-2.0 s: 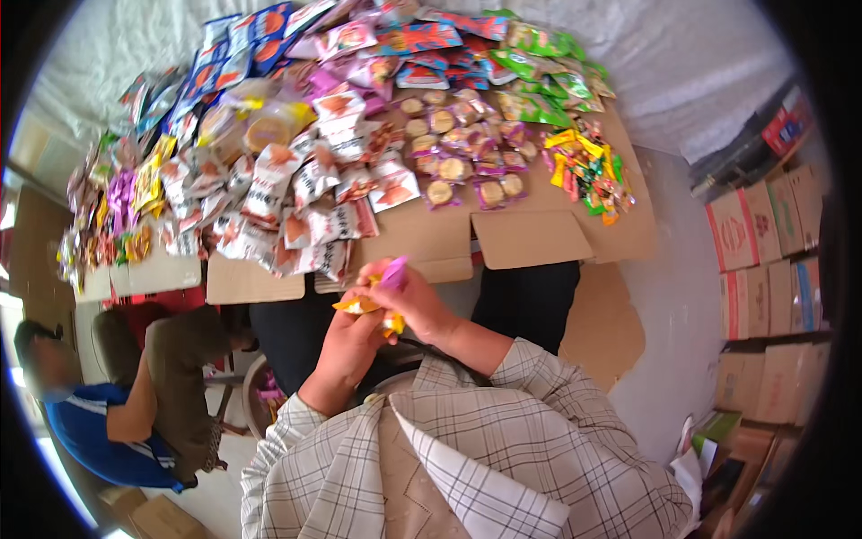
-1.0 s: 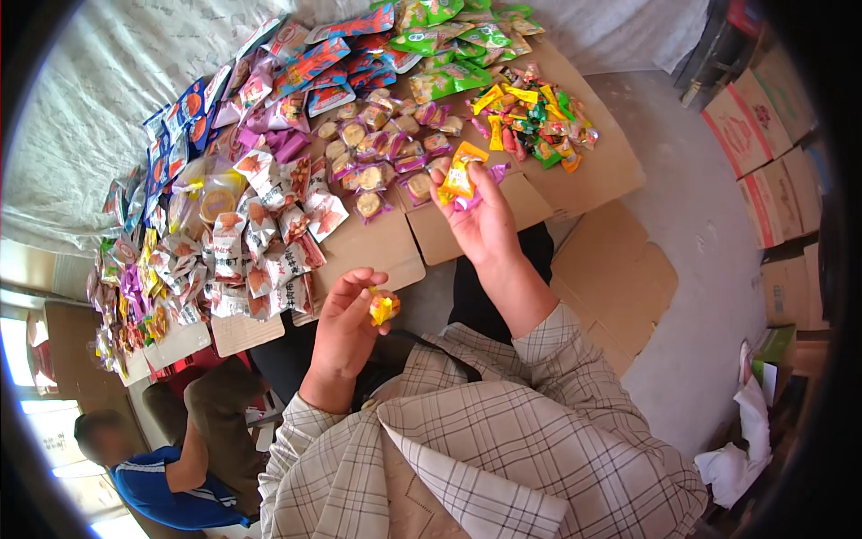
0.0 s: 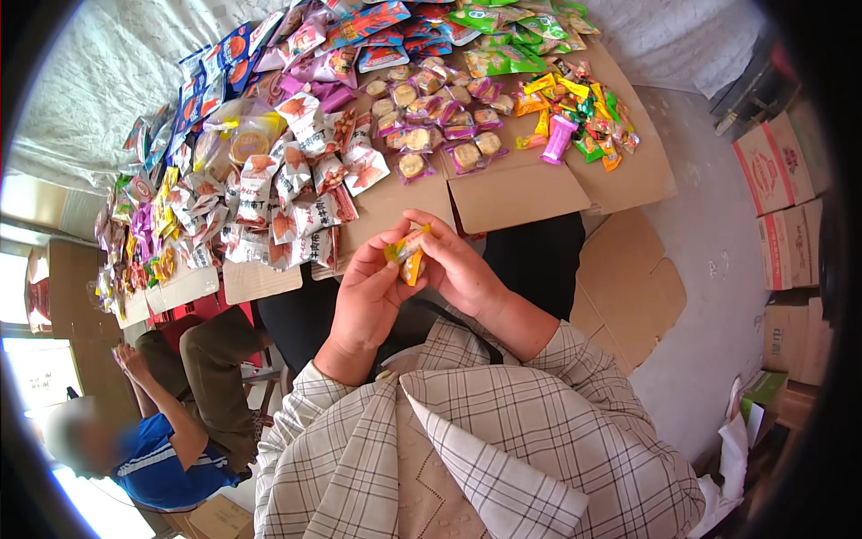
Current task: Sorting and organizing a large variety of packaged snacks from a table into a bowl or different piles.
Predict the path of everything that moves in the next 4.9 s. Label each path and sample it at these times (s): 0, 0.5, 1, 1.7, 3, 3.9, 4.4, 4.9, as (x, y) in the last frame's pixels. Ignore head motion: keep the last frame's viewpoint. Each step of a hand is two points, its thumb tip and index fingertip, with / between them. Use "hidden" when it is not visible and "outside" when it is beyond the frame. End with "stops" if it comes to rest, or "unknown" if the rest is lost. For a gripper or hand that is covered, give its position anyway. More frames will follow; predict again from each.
small bunch of yellow candies: (409, 255) (417, 254) (484, 189) hidden hidden hidden hidden hidden
green snack packet: (505, 59) (505, 59) (505, 59) (505, 59) (505, 59) (505, 59) (495, 54) (479, 61)
left hand: (394, 262)/(398, 233) (389, 265)/(389, 227) (282, 317)/(292, 298) unknown
right hand: (427, 234)/(406, 216) (433, 229)/(413, 222) (515, 173)/(499, 165) (568, 139)/(557, 128) (540, 124)/(541, 96) (567, 147)/(570, 121) (515, 85)/(510, 73) (495, 98)/(499, 81)

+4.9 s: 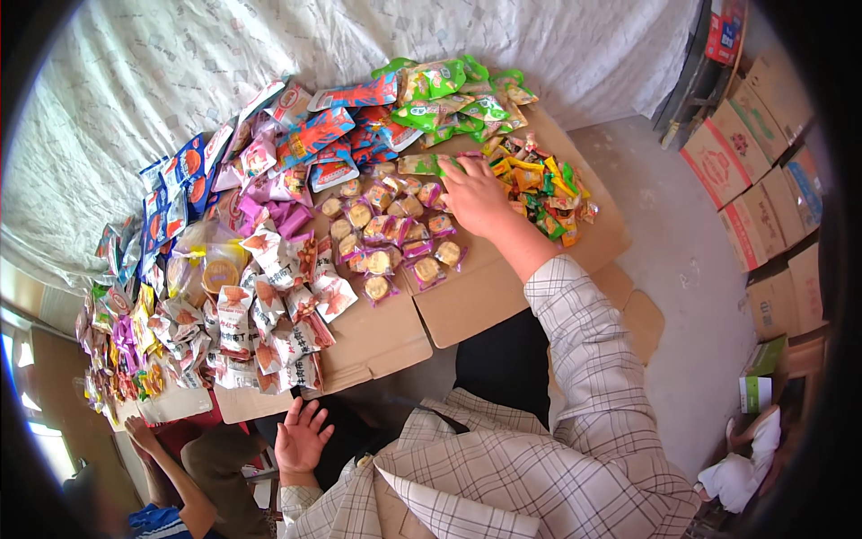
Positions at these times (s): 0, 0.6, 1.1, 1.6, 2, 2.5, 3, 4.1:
left hand: (277, 423)/(299, 399) (278, 422)/(300, 397) (290, 417)/(315, 393) (296, 415)/(317, 390) (295, 412)/(312, 386) (289, 414)/(306, 390) (287, 416)/(301, 399) (280, 416)/(295, 411)
right hand: (447, 198)/(448, 178) (450, 201)/(454, 200) (422, 424)/(400, 417) (409, 388)/(382, 366) unknown

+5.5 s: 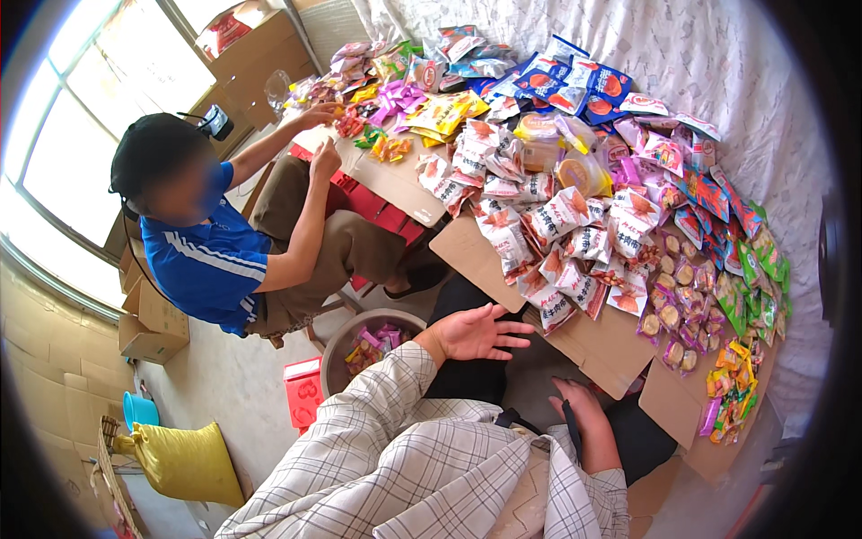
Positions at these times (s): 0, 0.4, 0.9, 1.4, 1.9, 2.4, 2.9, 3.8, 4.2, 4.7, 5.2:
left hand: (490, 303)/(510, 313) (490, 303)/(508, 314) (490, 303)/(509, 312) (484, 305)/(512, 312) (483, 307)/(513, 311) (434, 276)/(465, 273) (375, 266)/(363, 240) (381, 281)/(349, 241) (386, 293)/(359, 263) (390, 306)/(363, 271) (372, 272)/(342, 236)

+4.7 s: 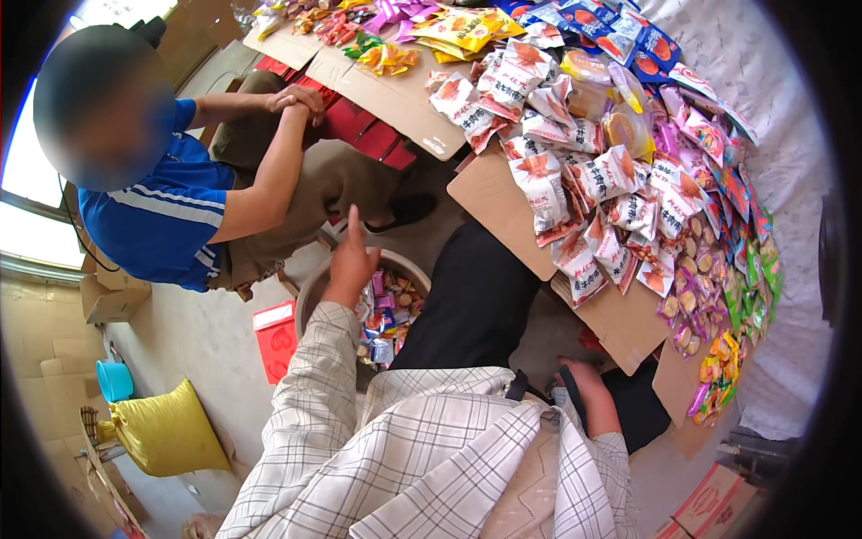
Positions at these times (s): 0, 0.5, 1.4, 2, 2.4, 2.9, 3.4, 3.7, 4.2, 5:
left hand: (378, 248)/(348, 207) (360, 209)/(323, 165) (353, 203)/(323, 157) (346, 178)/(317, 144) (338, 158)/(319, 141) (335, 144)/(315, 124) (390, 349)/(395, 338) (390, 345)/(385, 329) (396, 352)/(388, 332) (387, 327)/(379, 320)
right hand: (559, 374)/(559, 358) (559, 372)/(559, 358) (556, 372)/(560, 354) (557, 373)/(559, 354) (557, 375)/(560, 357) (561, 372)/(560, 354) (554, 370)/(555, 352) (562, 374)/(564, 361) (562, 383)/(564, 366) (561, 382)/(559, 380)

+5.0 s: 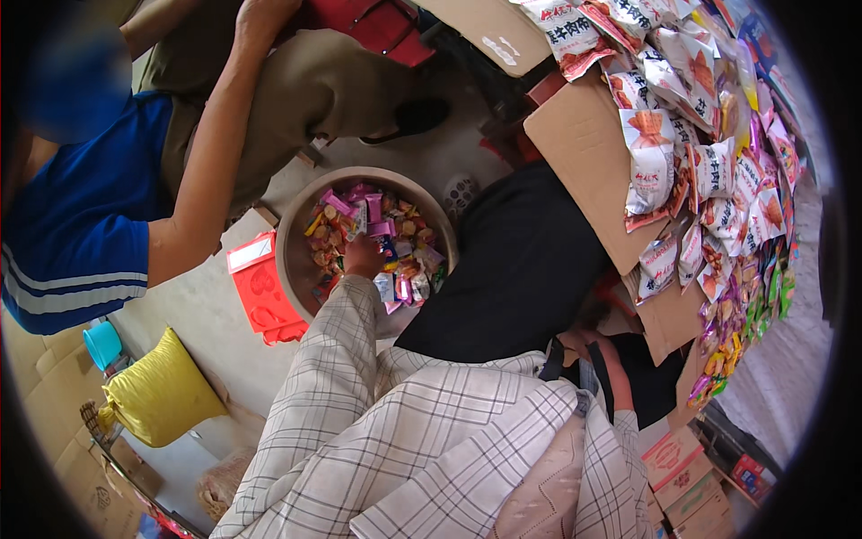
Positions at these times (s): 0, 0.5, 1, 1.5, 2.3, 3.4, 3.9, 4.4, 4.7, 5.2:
blue snack packet: (361, 220) (353, 247) (378, 197) (529, 250) (679, 42) hidden hidden hidden hidden hidden
left hand: (382, 254)/(373, 245) (322, 244)/(326, 252) (336, 206)/(333, 207) (619, 305)/(599, 277) (553, 232)/(591, 230) (557, 242)/(595, 246) (545, 226)/(589, 221) (333, 265)/(324, 260) (389, 310)/(386, 297) (405, 261)/(390, 253)
right hand: (578, 341)/(575, 335) (576, 333)/(577, 323) (578, 331)/(582, 308) (585, 363)/(595, 319) (798, 233)/(794, 189) (536, 311)/(533, 293) (548, 296)/(551, 274) (552, 302)/(554, 282) (555, 315)/(555, 296) (559, 327)/(559, 310)

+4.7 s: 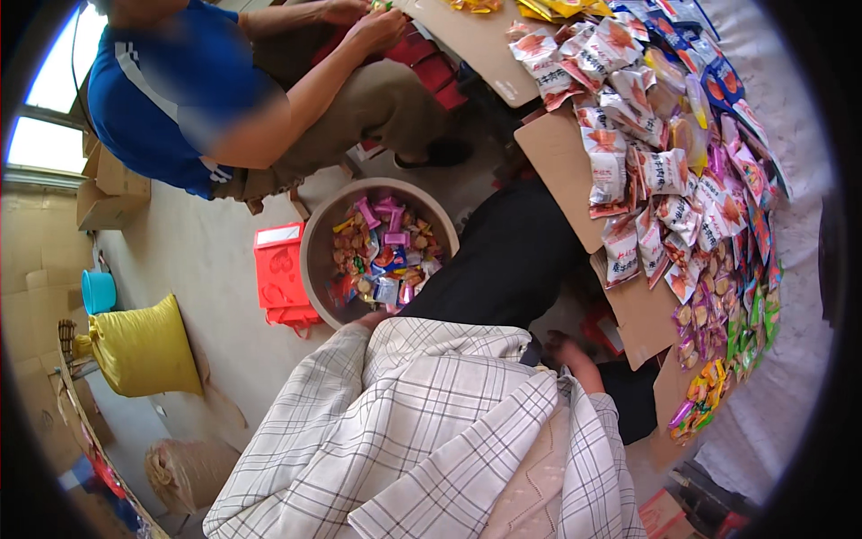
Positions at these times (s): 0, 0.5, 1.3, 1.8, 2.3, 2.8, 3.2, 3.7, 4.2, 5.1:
blue snack packet: hidden hidden hidden hidden hidden hidden (384, 241) (409, 180) (554, 254) (592, 275)
left hand: (398, 315)/(398, 304) (424, 271)/(412, 264) (410, 274)/(413, 270) (394, 263)/(391, 260) (416, 262)/(414, 264) (391, 254)/(396, 256) (378, 244)/(373, 251) (394, 179)/(396, 206) (484, 158)/(465, 224) (568, 317)/(576, 303)
right hand: (548, 350)/(551, 334) (550, 359)/(552, 345) (547, 366)/(551, 364) (545, 364)/(548, 358) (547, 364)/(548, 358) (543, 360)/(546, 350) (540, 356)/(545, 344) (542, 338)/(546, 324) (569, 324)/(569, 301) (581, 320)/(579, 304)

